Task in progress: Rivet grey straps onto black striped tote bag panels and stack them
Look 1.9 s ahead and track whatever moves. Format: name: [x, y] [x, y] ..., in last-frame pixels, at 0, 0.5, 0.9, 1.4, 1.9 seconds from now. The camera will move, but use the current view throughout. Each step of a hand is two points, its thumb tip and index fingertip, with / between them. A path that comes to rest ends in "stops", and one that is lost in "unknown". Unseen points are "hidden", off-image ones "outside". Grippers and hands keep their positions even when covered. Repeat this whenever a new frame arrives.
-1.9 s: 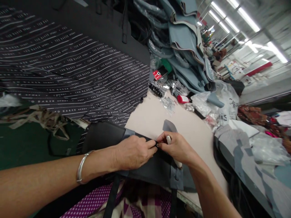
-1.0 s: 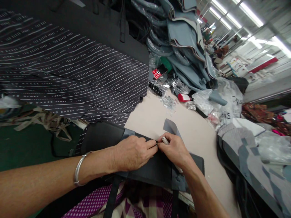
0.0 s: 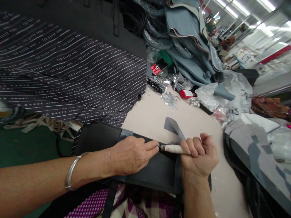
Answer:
white-handled hand tool: [177, 149] [175, 147] [164, 145] [148, 151] [146, 149]
left hand: [150, 157]/[157, 150] [149, 158]/[158, 150] [148, 157]/[155, 151] [149, 155]/[150, 152] [148, 156]/[151, 151]
right hand: [210, 136]/[204, 137] [209, 133]/[200, 137] [187, 140]/[175, 148] [145, 119]/[140, 130] [150, 124]/[145, 136]

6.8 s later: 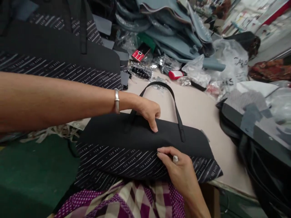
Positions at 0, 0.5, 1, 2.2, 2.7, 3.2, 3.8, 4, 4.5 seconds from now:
black striped tote bag panel: [143, 150] [144, 151] [143, 151] [142, 145] [154, 168] [153, 149] [154, 148] [152, 141] [151, 139]
white-handled hand tool: hidden hidden hidden hidden hidden hidden [205, 138] [186, 117] [179, 107]
left hand: [155, 132]/[152, 125] [153, 139]/[152, 142] [156, 133]/[150, 135] [159, 132]/[159, 135] [180, 153]/[183, 151] unknown
right hand: [160, 152]/[157, 152] [159, 153]/[155, 153] [159, 149]/[161, 154] [164, 143]/[168, 148] [201, 151]/[197, 145] [196, 174]/[179, 154] [182, 111]/[179, 111] [168, 98]/[166, 97] [162, 96]/[163, 97]

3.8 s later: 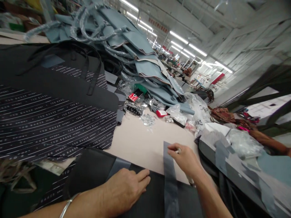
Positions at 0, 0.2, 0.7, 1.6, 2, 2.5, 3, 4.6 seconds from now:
black striped tote bag panel: [143, 197] [141, 189] [140, 187] [138, 210] [139, 210] [139, 210] [140, 209] hidden
white-handled hand tool: [191, 180] [172, 155] [167, 144] [175, 202] [174, 200] [177, 207] [168, 177] hidden
right hand: [169, 150]/[167, 150] [156, 135]/[155, 133] [151, 132]/[153, 133] [152, 175]/[152, 176] [152, 176]/[151, 175] [152, 175]/[151, 177] [196, 159]/[189, 163] [125, 162]/[123, 172]

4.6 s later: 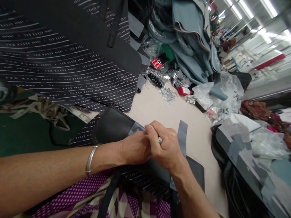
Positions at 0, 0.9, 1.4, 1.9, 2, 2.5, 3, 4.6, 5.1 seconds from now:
black striped tote bag panel: hidden [152, 155] [252, 157] [256, 167] stops
right hand: [148, 127]/[144, 136] [169, 194]/[176, 170] outside unknown

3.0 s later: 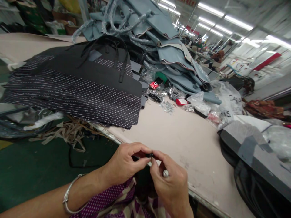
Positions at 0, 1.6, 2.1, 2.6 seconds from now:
black striped tote bag panel: [82, 85] [95, 93] [103, 77] [172, 163]
left hand: [148, 159]/[153, 155] [97, 76]/[99, 65] [120, 63]/[118, 61] [171, 135]/[168, 130]

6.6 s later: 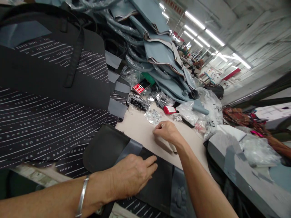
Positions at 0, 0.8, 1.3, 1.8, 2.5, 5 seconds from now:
black striped tote bag panel: [145, 179] [144, 181] [147, 182] [146, 183] [148, 178] outside
white-handled hand tool: [174, 148] [182, 189] [193, 181] [176, 169] [168, 170] hidden
left hand: [149, 177]/[157, 169] [151, 178]/[156, 169] [151, 177]/[158, 166] [150, 177]/[158, 168] [151, 177]/[155, 169] outside/[155, 198]
right hand: [158, 133]/[157, 134] [160, 162]/[159, 161] [208, 159]/[200, 153] [210, 160]/[202, 160] [180, 144]/[170, 148] outside

